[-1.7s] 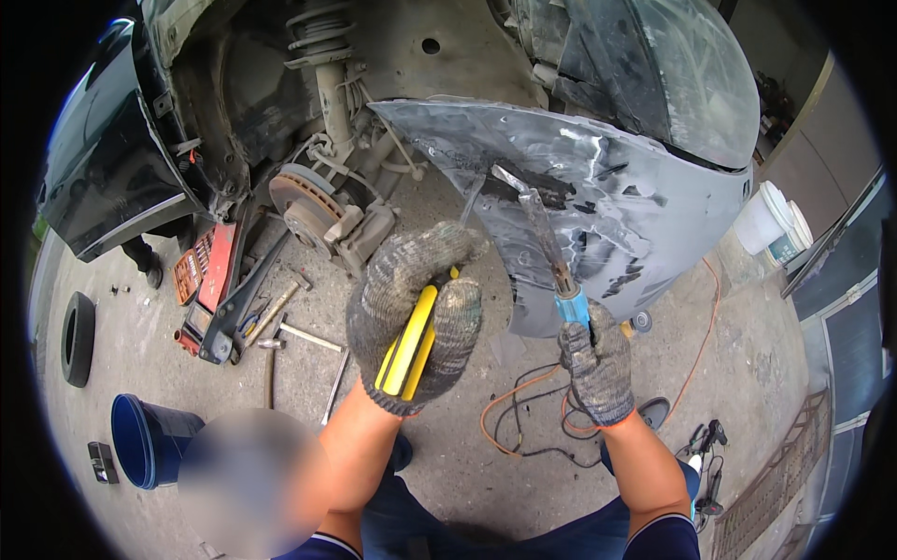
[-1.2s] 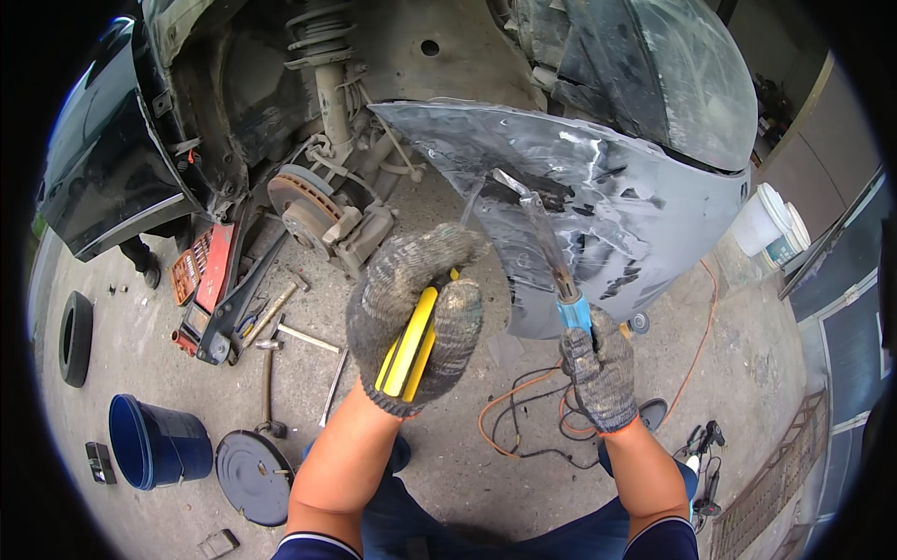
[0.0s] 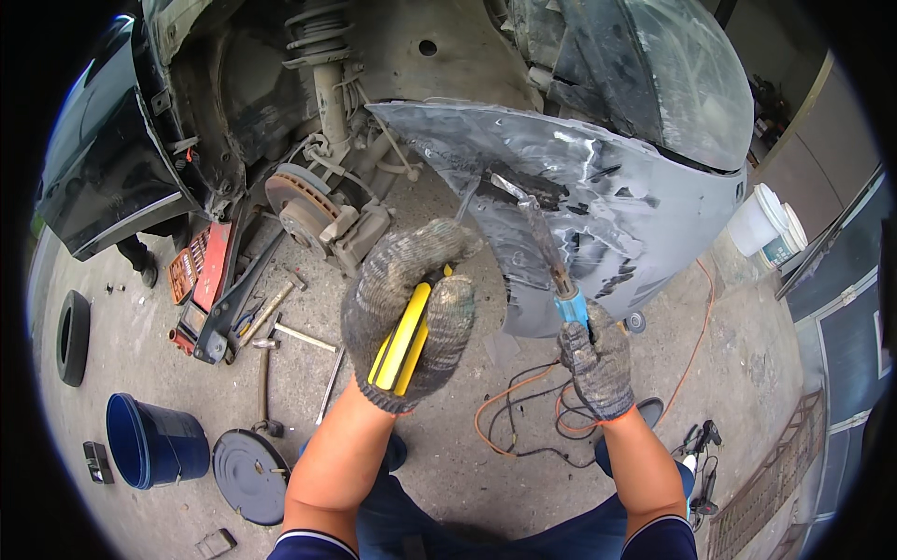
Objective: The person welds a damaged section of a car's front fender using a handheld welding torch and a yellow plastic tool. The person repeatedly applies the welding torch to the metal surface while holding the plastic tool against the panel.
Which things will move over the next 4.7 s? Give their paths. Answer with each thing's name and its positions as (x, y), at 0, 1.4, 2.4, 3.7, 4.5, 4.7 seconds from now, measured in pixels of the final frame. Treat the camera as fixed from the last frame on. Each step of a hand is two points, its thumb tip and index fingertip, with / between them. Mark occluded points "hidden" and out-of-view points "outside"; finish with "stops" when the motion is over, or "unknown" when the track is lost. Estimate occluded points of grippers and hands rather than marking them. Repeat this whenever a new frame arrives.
blue-handled plastic welding iron: (559, 273) (566, 271) (569, 272) stops
right hand: (563, 326)/(567, 305) (574, 316)/(576, 303) (580, 318)/(581, 306) (588, 312)/(598, 293) (584, 319)/(590, 304) (585, 319)/(591, 305)

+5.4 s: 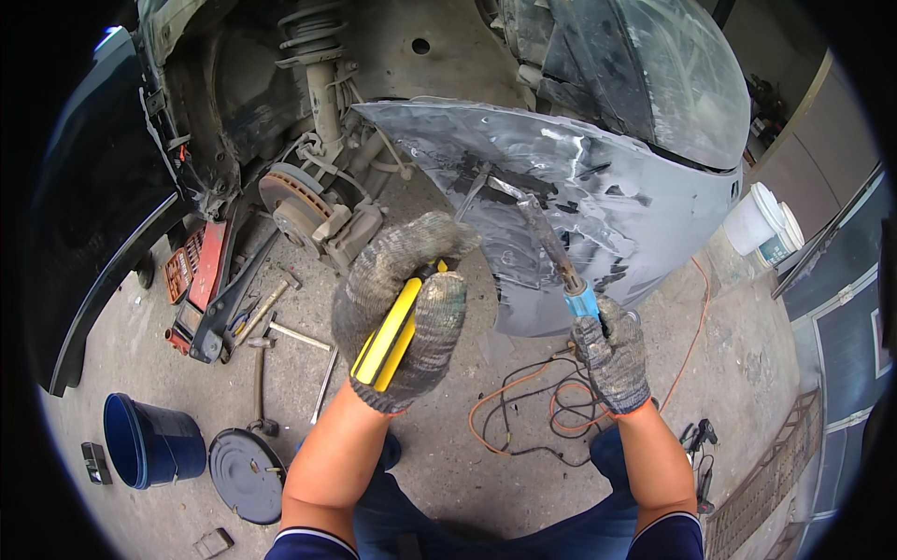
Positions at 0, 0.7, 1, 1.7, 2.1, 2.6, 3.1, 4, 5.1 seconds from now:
blue-handled plastic welding iron: (566, 273) (566, 273) (565, 273) (565, 273) (570, 275) (554, 276) (556, 280) (533, 291) (543, 298)
yellow utility knife with grey strip: (392, 329) (410, 335) (404, 336) (398, 332) (395, 330) stops
left hand: (461, 279)/(454, 239) (478, 283)/(469, 243) (469, 282)/(466, 244) (462, 279)/(459, 244) (457, 277)/(455, 242) (451, 279)/(436, 235) (453, 276)/(448, 238) stops
right hand: (575, 320)/(580, 306) (572, 321)/(578, 308) (572, 320)/(578, 306) (573, 320)/(578, 305) (576, 321)/(582, 307) (561, 325)/(562, 309) (561, 327)/(559, 317) (536, 349)/(530, 350) (539, 353)/(536, 348)

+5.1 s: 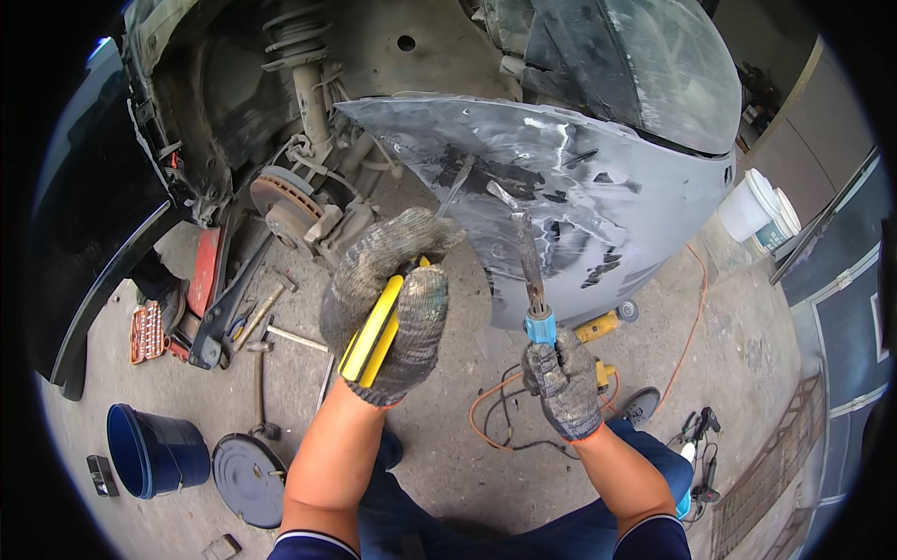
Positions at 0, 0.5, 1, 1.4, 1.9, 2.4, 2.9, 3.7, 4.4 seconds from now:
left hand: (437, 273)/(431, 234) (436, 272)/(430, 235) (435, 273)/(429, 238) (438, 272)/(432, 237) (438, 273)/(431, 238) (437, 272)/(431, 238) (432, 271)/(430, 237) (428, 272)/(416, 226) (415, 275)/(410, 224)
right hand: (533, 346)/(531, 342) (530, 342)/(529, 343) (528, 335)/(531, 334) (533, 327)/(540, 312) (534, 328)/(544, 313) (534, 336)/(537, 322) (527, 337)/(528, 334) (524, 339)/(523, 335) (525, 342)/(519, 337)

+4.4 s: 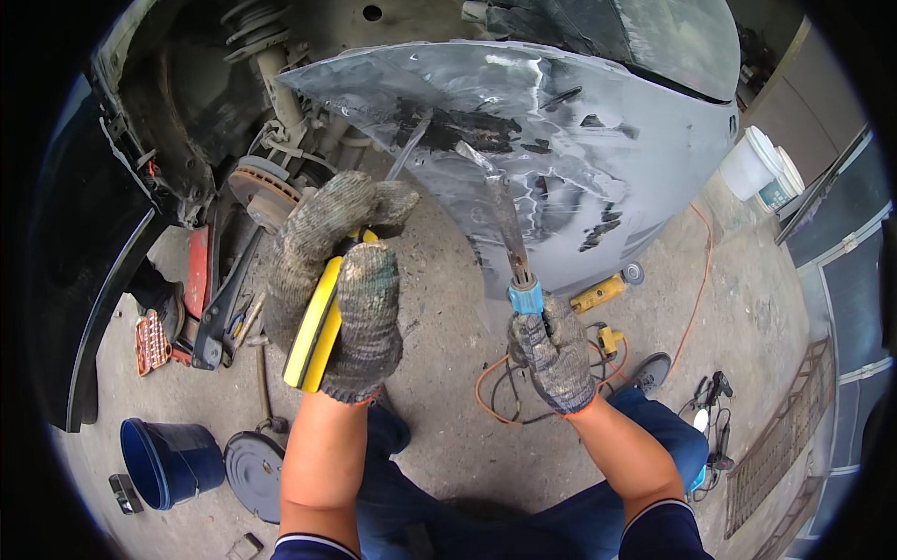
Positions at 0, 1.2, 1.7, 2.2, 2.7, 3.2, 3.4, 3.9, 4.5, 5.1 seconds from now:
blue-handled plastic welding iron: (517, 260) (559, 285) (528, 269) (526, 268) (517, 258) (515, 269) (523, 267) (526, 272) (517, 270) (516, 263)
left hand: (370, 252)/(363, 193) (386, 249)/(370, 189) (391, 248)/(368, 191) (386, 247)/(376, 194) (386, 248)/(371, 195) (392, 250)/(368, 190) (391, 252)/(366, 192) (382, 248)/(372, 194) stops
right hand: (521, 315)/(515, 309) (558, 337)/(542, 318) (547, 322)/(558, 281) (543, 317)/(554, 282) (536, 320)/(547, 282) (537, 324)/(550, 290) (543, 323)/(556, 286) (543, 330)/(555, 293) (538, 326)/(548, 293) (538, 321)/(545, 289)

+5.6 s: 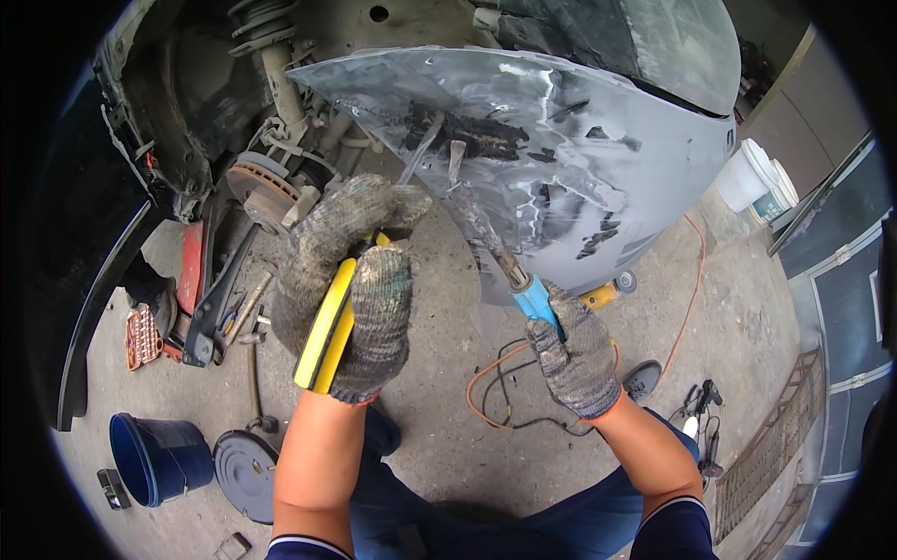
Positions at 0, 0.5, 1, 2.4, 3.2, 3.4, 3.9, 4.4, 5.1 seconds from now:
blue-handled plastic welding iron: (512, 269) (515, 276) (512, 277) (496, 282) (471, 411) (468, 413) (477, 419) (497, 401) (534, 265)
yellow utility knife with grey strip: (331, 321) (330, 320) (329, 320) (330, 322) (328, 348) (353, 367) (393, 376) (381, 360) (284, 356)
left hand: (384, 250)/(376, 200) (385, 250)/(375, 197) (379, 252)/(371, 199) (384, 258)/(376, 206) (376, 294)/(332, 229) (417, 339)/(381, 259) (477, 318)/(442, 248) (469, 296)/(435, 230) (346, 277)/(315, 221)
right hand: (530, 323)/(536, 291) (535, 325)/(542, 292) (535, 326)/(543, 291) (520, 333)/(528, 297) (506, 436)/(499, 410) (504, 439)/(499, 411) (504, 442)/(501, 413) (520, 429)/(519, 396) (558, 325)/(566, 284)

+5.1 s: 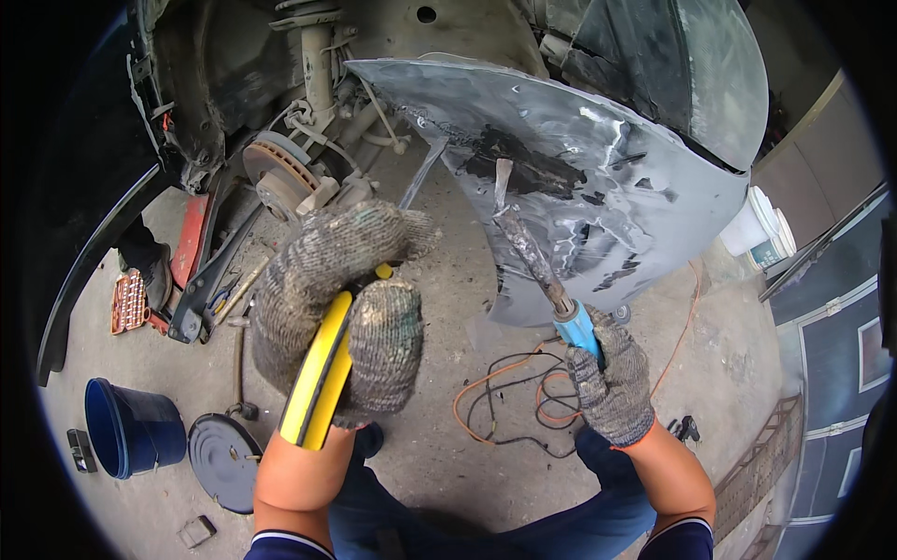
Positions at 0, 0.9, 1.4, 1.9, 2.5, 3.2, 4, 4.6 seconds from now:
blue-handled plastic welding iron: (554, 291) (554, 289) (574, 281) (583, 280) (589, 278) (590, 275) (625, 288) (611, 268)
yellow utility knife with grey strip: (322, 364) (335, 342) (362, 335) (367, 324) (364, 321) (386, 341) (397, 335) (390, 334)
left hand: (405, 289)/(370, 223) (442, 289)/(409, 207) (465, 285)/(433, 210) (464, 271)/(438, 199) (452, 261)/(448, 212) (485, 301)/(470, 231) (489, 282)/(488, 244) (495, 290)/(475, 234)
right hand: (569, 352)/(582, 313) (561, 346)/(579, 310) (586, 334)/(598, 300) (600, 331)/(609, 298) (608, 328)/(616, 293) (608, 321)/(611, 290) (622, 349)/(612, 323) (621, 312)/(612, 304)

